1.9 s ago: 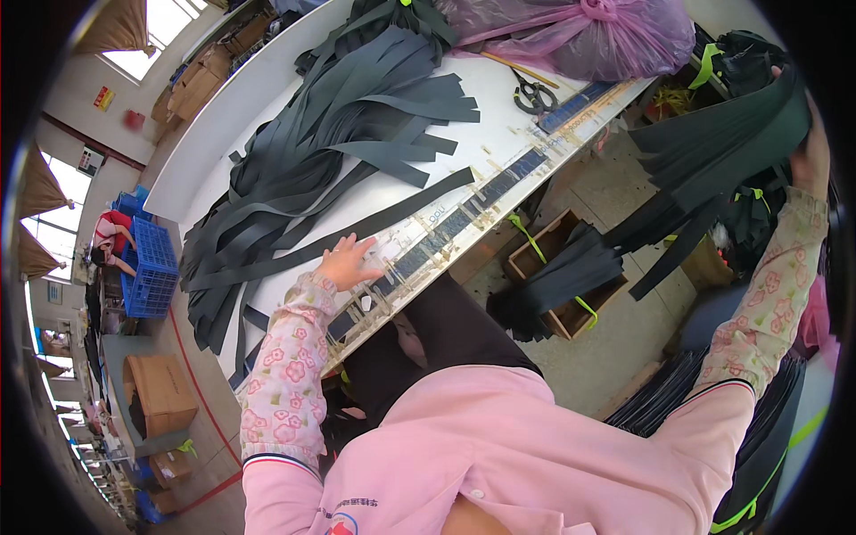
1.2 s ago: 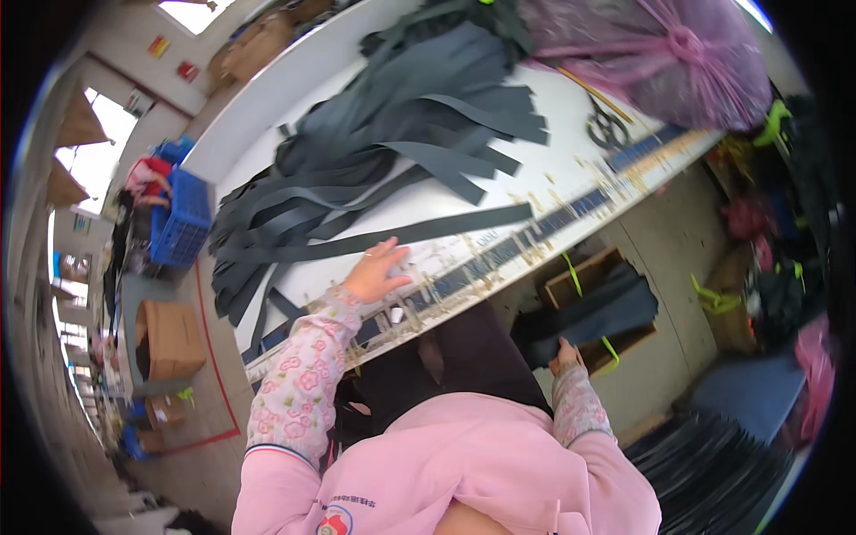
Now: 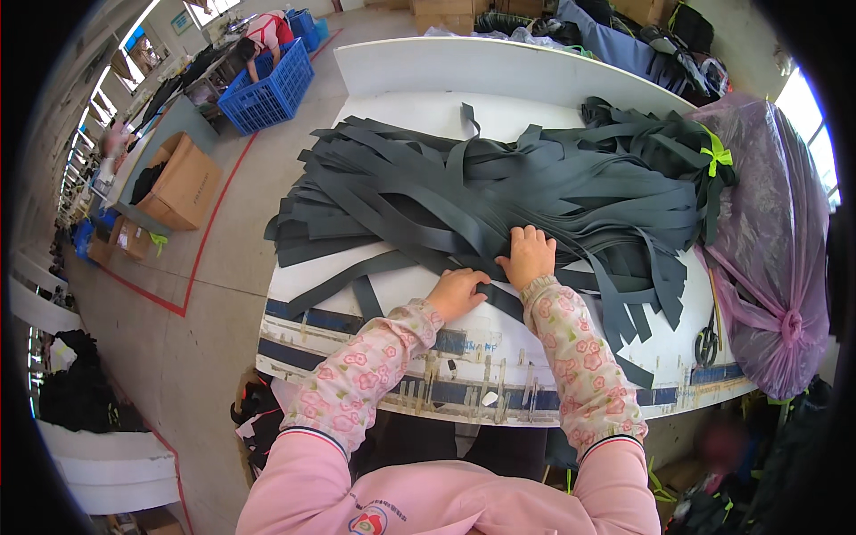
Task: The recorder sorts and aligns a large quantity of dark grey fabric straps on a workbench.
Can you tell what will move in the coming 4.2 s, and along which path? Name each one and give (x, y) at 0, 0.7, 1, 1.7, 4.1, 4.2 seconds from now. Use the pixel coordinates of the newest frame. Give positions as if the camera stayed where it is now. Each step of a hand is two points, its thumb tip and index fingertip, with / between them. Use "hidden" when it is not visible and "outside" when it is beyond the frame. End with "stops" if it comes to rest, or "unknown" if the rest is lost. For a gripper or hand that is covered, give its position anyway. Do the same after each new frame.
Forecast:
bundle of long dark grey straps: hidden hidden (490, 244) (493, 226) hidden hidden
right hand: (503, 258)/(517, 237) (509, 244)/(510, 241) (504, 264)/(502, 256) (511, 250)/(513, 221) unknown

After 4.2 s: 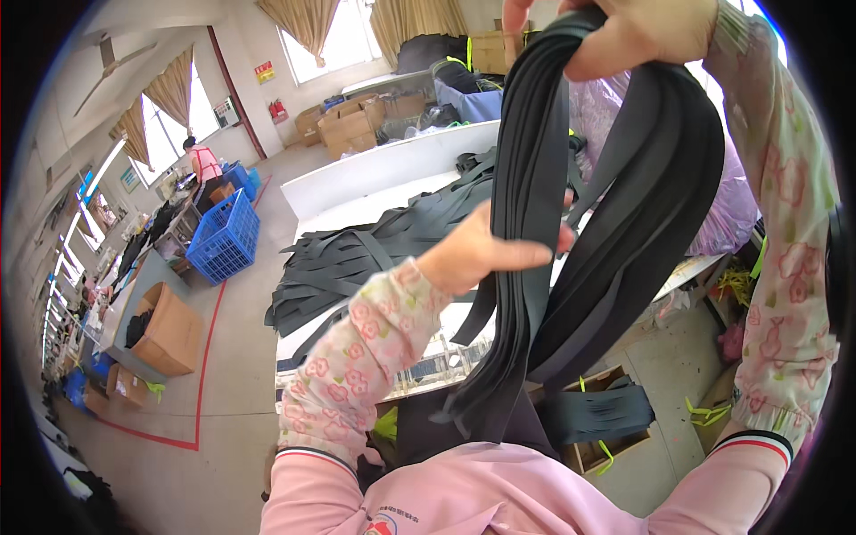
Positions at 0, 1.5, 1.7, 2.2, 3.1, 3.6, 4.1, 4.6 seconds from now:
bundle of long dark grey straps: (588, 33) (462, 399) (420, 450) (391, 430) (297, 406) (282, 401) (285, 397) (284, 405)
left hand: (561, 261)/(578, 200) (342, 393)/(341, 371) (332, 411)/(333, 398) (321, 442)/(330, 434) (233, 400)/(254, 369) (217, 397)/(235, 356) (230, 390)/(254, 353) (215, 394)/(233, 353)
right hand: (583, 89)/(542, 38) (613, 403)/(582, 350) (478, 442)/(454, 384) (347, 420)/(348, 403) (327, 431)/(326, 404) (315, 430)/(310, 408) (299, 417)/(295, 393) (299, 413)/(298, 407)

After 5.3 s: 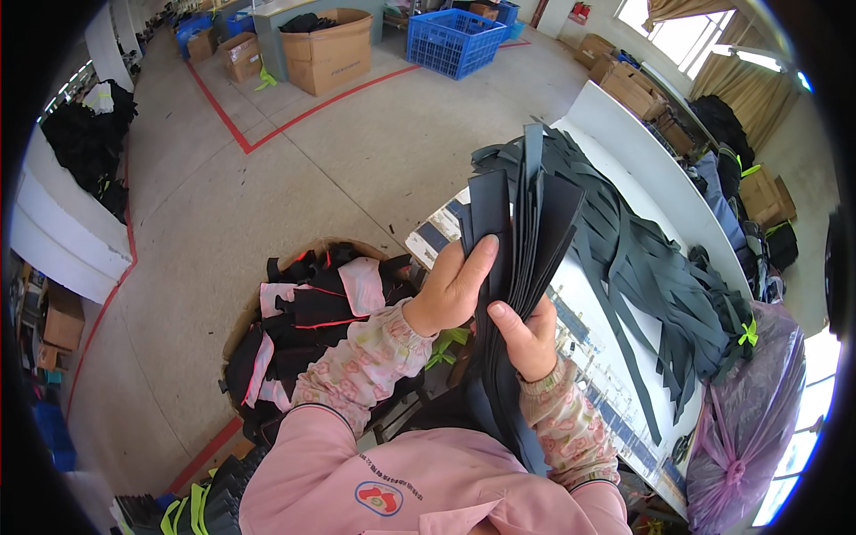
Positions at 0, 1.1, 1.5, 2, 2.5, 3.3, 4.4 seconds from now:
bundle of long dark grey straps: (506, 301) (517, 329) (519, 336) (519, 347) (518, 350) (513, 352) (517, 358)
left hand: (490, 243)/(513, 235) (539, 305)/(575, 296) (541, 304)/(572, 300) (541, 323)/(571, 324) (530, 320)/(569, 315) (530, 310)/(569, 313) (528, 321)/(571, 322)
right hand: (487, 314)/(488, 286) (572, 297)/(588, 279) (571, 307)/(584, 264) (565, 308)/(566, 266) (560, 327)/(559, 275) (567, 317)/(577, 290) (573, 318)/(573, 278)

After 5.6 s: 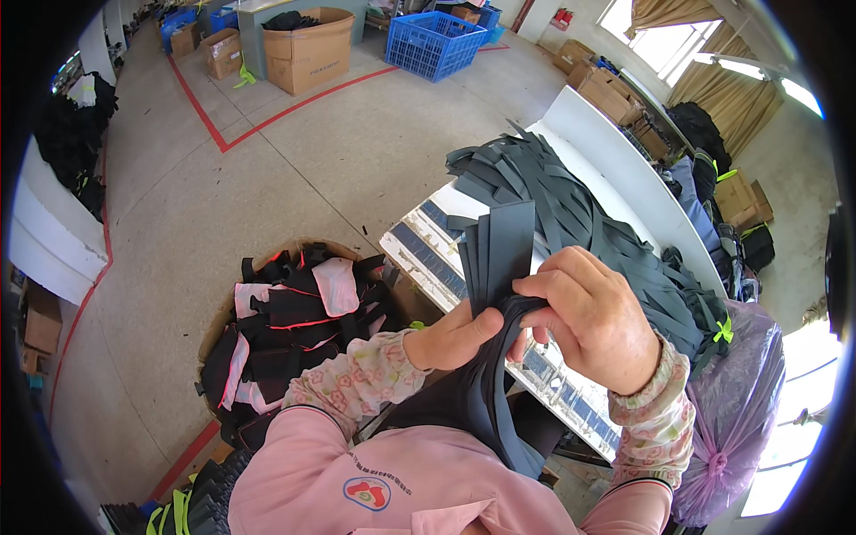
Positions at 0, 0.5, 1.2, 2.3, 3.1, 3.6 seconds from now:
bundle of long dark grey straps: (488, 354) (500, 355) (488, 367) (503, 393) (512, 398) (550, 391)
left hand: (486, 317)/(538, 319) (485, 306)/(553, 319) (490, 298)/(547, 324) (532, 390)/(564, 350) (527, 400)/(555, 369) (552, 334)/(560, 325)
right hand: (537, 333)/(528, 289) (578, 303)/(564, 239) (550, 333)/(532, 265) (563, 371)/(530, 281) (558, 372)/(525, 308) (546, 327)/(541, 287)

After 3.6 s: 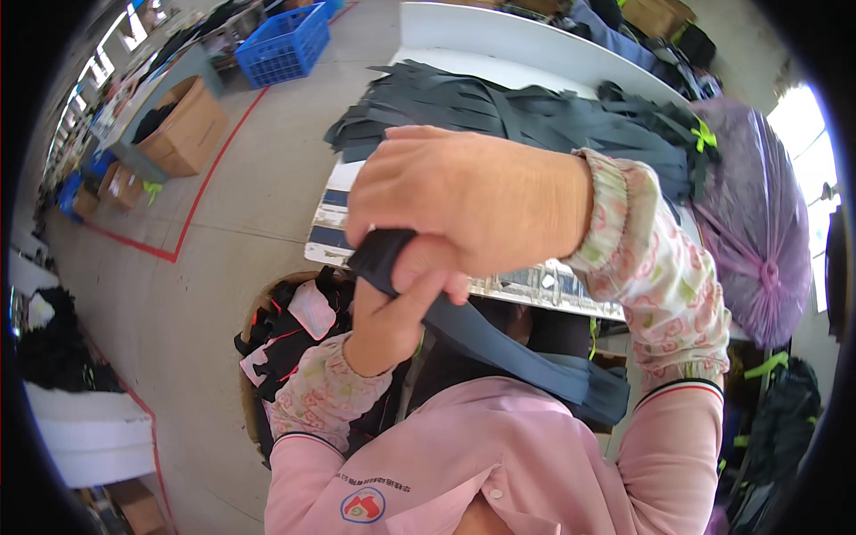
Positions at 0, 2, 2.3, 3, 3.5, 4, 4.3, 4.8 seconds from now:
bundle of long dark grey straps: (475, 334) (642, 152) (546, 126) (548, 263) (483, 276) (424, 256) (418, 254) (414, 253)
right hand: (431, 268)/(397, 230) (608, 351)/(615, 333) (604, 353)/(613, 339) (680, 331)/(681, 316) (679, 314)/(675, 292) (384, 236)/(381, 218) (374, 235)/(370, 216) (375, 231)/(374, 214)

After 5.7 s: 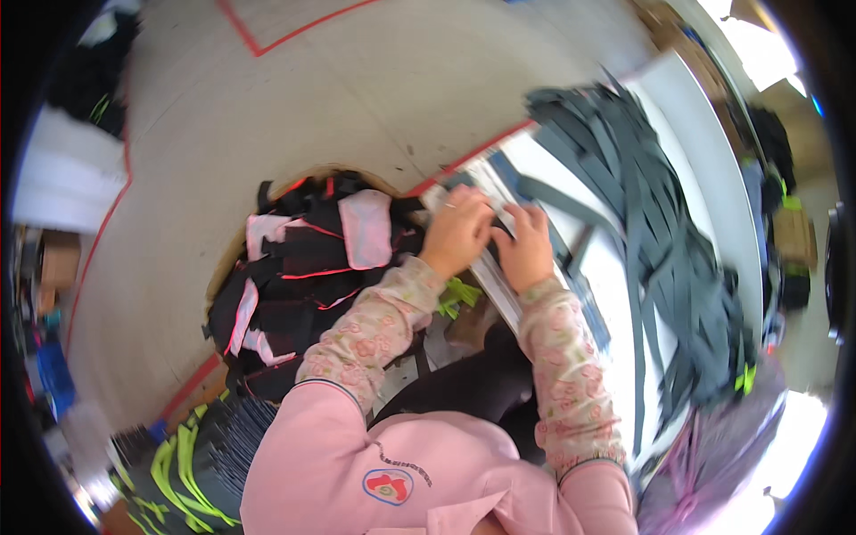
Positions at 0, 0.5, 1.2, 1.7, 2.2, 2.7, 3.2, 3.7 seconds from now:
bundle of long dark grey straps: (515, 274) (561, 347) (569, 363) (581, 376) (597, 413) (598, 404) stops
left hand: (486, 219)/(486, 214) (465, 207)/(470, 203) unknown
right hand: (495, 237)/(508, 211) (574, 401)/(591, 380) (575, 400)/(589, 390) (573, 396)/(587, 387) (611, 449)/(626, 444) (611, 456)/(625, 442) (621, 445)/(630, 440) (629, 443)/(637, 442)

